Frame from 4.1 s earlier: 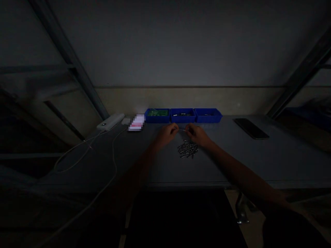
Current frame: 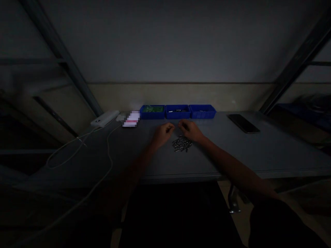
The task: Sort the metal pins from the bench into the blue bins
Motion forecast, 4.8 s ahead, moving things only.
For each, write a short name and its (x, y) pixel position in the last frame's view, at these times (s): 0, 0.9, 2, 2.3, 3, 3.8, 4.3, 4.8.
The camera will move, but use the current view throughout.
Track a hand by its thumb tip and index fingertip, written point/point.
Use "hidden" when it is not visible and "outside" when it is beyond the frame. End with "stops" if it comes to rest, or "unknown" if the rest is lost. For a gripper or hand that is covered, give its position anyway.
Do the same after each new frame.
left hand: (174, 128)/(175, 129) (178, 134)/(178, 134) (176, 130)/(177, 131) (176, 128)/(176, 130) (175, 126)/(176, 130) (173, 125)/(175, 129) (177, 136)/(178, 137) (171, 126)/(174, 126)
right hand: (179, 126)/(178, 126) (194, 113)/(197, 110) (184, 128)/(181, 129) (182, 127)/(181, 128) (182, 125)/(181, 126) (179, 125)/(179, 127) (201, 104)/(198, 112) (179, 128)/(178, 127)

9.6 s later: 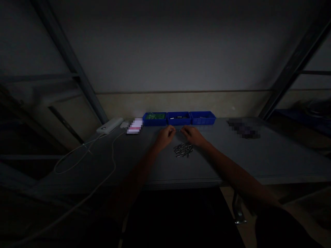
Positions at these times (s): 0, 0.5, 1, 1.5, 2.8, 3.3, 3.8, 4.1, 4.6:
left hand: (175, 131)/(176, 131) (175, 130)/(175, 134) (175, 132)/(175, 132) (175, 131)/(175, 135) (174, 130)/(175, 134) (176, 133)/(174, 139) (175, 148)/(174, 147) stops
right hand: (181, 131)/(181, 134) (181, 132)/(180, 132) (181, 131)/(181, 133) (181, 133)/(180, 132) (182, 131)/(180, 131) (183, 129)/(185, 134) (202, 113)/(204, 116) (195, 120)/(196, 122) (182, 131)/(181, 132)

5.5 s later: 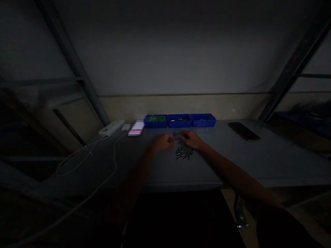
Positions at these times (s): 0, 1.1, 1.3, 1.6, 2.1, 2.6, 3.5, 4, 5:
metal pin: (176, 140) (178, 137) (178, 137) (177, 137) (178, 138) (178, 134) (179, 134) (179, 132) (199, 111)
left hand: (172, 143)/(175, 142) (173, 140)/(176, 138) (173, 141)/(175, 139) (173, 141)/(175, 139) (172, 142)/(176, 141) (175, 137)/(177, 135) (176, 134)/(176, 136) (176, 134)/(176, 133) (180, 146)/(178, 145)
right hand: (178, 136)/(178, 137) (181, 138)/(179, 139) (181, 138)/(179, 139) (180, 138)/(178, 139) (181, 139)/(178, 141) (181, 136)/(181, 138) (180, 135)/(179, 135) (181, 133)/(180, 135) (200, 114)/(201, 115)

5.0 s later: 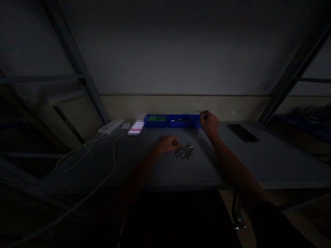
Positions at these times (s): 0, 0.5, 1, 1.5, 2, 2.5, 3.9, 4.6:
metal pin: hidden hidden (174, 146) (177, 141) (175, 139) (177, 140) (181, 139) (182, 137)
left hand: (180, 147)/(178, 146) (172, 144)/(178, 145) (173, 144)/(174, 146) (175, 144)/(174, 144) (173, 140)/(173, 139) (172, 141)/(173, 142) (178, 140)/(180, 140) (179, 138)/(180, 138)
right hand: (200, 115)/(202, 116) (201, 125)/(198, 125) (183, 134)/(184, 133) (180, 137)/(181, 137) (180, 141)/(177, 140) (182, 141)/(180, 142) (186, 138)/(186, 140) (185, 138)/(187, 140)

